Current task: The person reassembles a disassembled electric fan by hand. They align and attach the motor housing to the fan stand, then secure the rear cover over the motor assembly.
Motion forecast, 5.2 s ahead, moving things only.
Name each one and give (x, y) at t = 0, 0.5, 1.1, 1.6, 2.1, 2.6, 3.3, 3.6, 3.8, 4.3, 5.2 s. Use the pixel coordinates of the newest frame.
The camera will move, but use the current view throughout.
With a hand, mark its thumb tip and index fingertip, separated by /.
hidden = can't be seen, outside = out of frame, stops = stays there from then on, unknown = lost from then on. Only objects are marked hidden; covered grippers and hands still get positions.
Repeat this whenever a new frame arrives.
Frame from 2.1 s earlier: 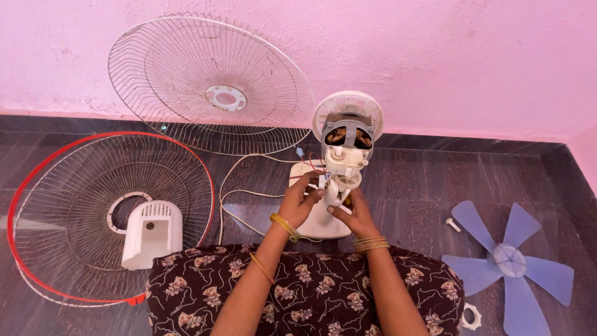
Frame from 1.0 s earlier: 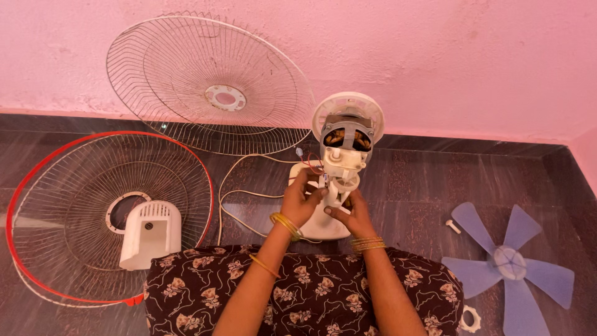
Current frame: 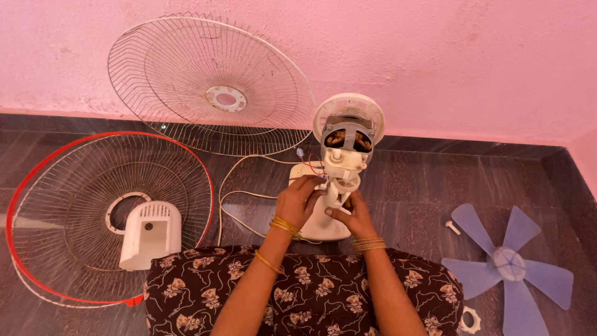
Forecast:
left hand: (319, 189)/(322, 178) (322, 171)/(321, 185) (324, 175)/(324, 193) (322, 197)/(324, 177) (323, 194)/(318, 177) (316, 185)/(312, 168) (322, 185)/(319, 183) (321, 184)/(320, 180) (320, 191)/(325, 181) (319, 188)/(320, 182) (314, 186)/(314, 183)

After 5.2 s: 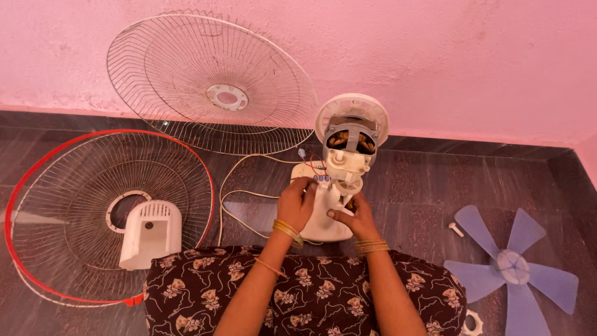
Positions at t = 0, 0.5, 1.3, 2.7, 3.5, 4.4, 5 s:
yellow-handled screwdriver: (351, 204) (351, 205) (351, 205) (377, 205) hidden (371, 231) (371, 231)
left hand: (316, 188)/(316, 184) (322, 194)/(318, 185) (325, 200)/(316, 181) (312, 194)/(308, 182) (313, 104)/(314, 94) (321, 112)/(324, 117) (300, 133)/(299, 120)
right hand: (329, 214)/(341, 185) (331, 214)/(343, 185) (330, 215)/(341, 187) (358, 217)/(371, 210) (341, 198)/(357, 163) (331, 195)/(335, 177) (333, 197)/(352, 166)

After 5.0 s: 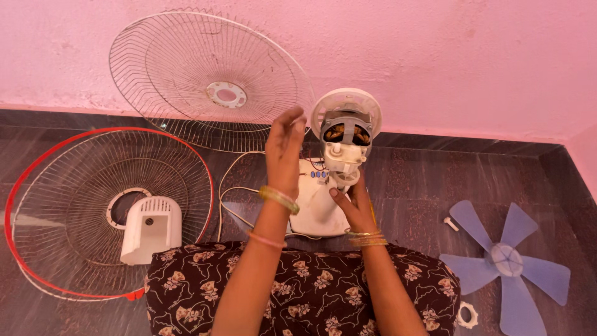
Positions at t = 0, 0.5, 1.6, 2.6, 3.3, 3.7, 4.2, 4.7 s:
left hand: (300, 125)/(299, 113) (307, 168)/(304, 165) (325, 169)/(326, 178) (326, 173)/(323, 178) (296, 145)/(305, 154) (305, 145)/(306, 151) (303, 145)/(313, 149) (309, 146)/(310, 148)
right hand: (331, 189)/(350, 160) (338, 188)/(346, 185) (344, 180)/(352, 187) (345, 182)/(347, 182) (327, 198)/(331, 197) (316, 199)/(319, 197) (322, 198)/(325, 196) (341, 192)/(350, 185)

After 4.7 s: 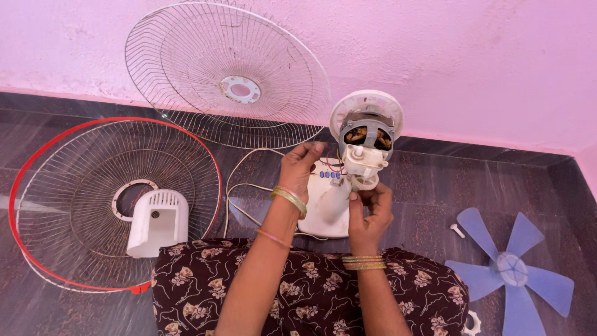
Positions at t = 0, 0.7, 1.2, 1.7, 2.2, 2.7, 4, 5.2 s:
white fan stand with motor: (354, 170) (356, 171) (356, 170) (355, 170) (355, 171) (353, 170) (348, 164) (331, 171)
left hand: (325, 145)/(324, 147) (346, 177)/(343, 178) (344, 176)/(345, 182) (344, 179)/(343, 181) (343, 186)/(340, 181) (320, 178)/(307, 159) (292, 227)/(289, 210) (244, 208)/(243, 201)
right hand: (355, 193)/(364, 187) (352, 188)/(357, 182) (353, 190)/(356, 186) (354, 190)/(357, 185) (360, 190)/(361, 187) (335, 199)/(359, 170) (351, 194)/(353, 159) (340, 195)/(334, 166)

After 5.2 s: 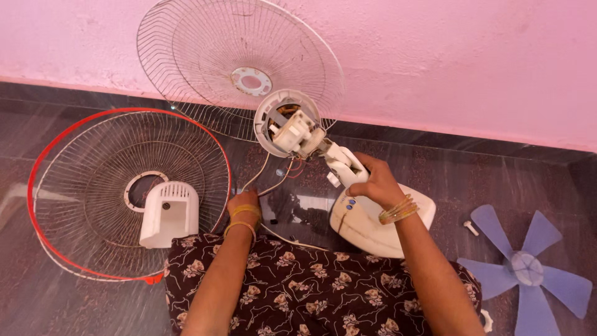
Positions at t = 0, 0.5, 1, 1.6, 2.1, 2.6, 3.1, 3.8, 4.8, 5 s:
white fan stand with motor: (343, 166) (336, 185) (352, 195) (355, 200) (358, 208) (361, 209) (354, 195) (400, 179) (383, 201) (367, 203)
left hand: (253, 200)/(252, 193) (239, 179)/(245, 177) (265, 187)/(281, 190) (274, 193)/(281, 195) (274, 191)/(285, 197) (274, 193)/(286, 196) (241, 165)/(262, 166) (356, 236)/(341, 210) (294, 180)/(296, 181) (285, 172)/(289, 179)
right hand: (352, 191)/(346, 160) (340, 203)/(330, 179) (355, 211)/(339, 188) (361, 214)/(345, 190) (357, 220)/(345, 186) (355, 226)/(348, 195) (356, 214)/(351, 189) (397, 202)/(402, 175) (383, 191)/(398, 178) (372, 193)/(381, 186)

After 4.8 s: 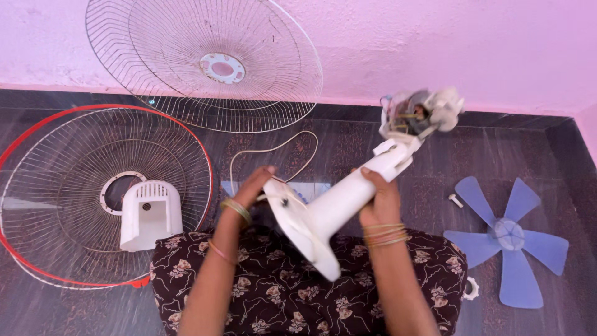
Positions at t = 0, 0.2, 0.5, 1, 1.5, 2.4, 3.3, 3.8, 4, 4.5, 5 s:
white fan stand with motor: (364, 182) (348, 185) (334, 192) (324, 193) (312, 180) (288, 168) (280, 177) (279, 182) (281, 185) (280, 181) (277, 178)
white vented motor cover: (151, 216) (151, 216) (151, 216) (151, 216) (151, 216) (151, 216) (151, 216) (151, 216) (151, 216) (150, 217) (114, 228)
left hand: (272, 169)/(275, 169) (262, 161)/(268, 168) (254, 157)/(259, 165) (231, 146)/(225, 153) (288, 222)/(275, 170) (253, 182)/(276, 150) (276, 185)/(292, 165) (280, 190)/(288, 170) (285, 186)/(286, 162) stops
right hand: (362, 172)/(377, 157) (352, 175)/(361, 166) (338, 182)/(341, 177) (329, 180)/(332, 175) (320, 166)/(318, 166) (315, 169)/(304, 166) (303, 195)/(300, 164) (294, 193)/(286, 162) (232, 202)/(220, 183) (137, 249)/(130, 237) (126, 231)/(114, 229)

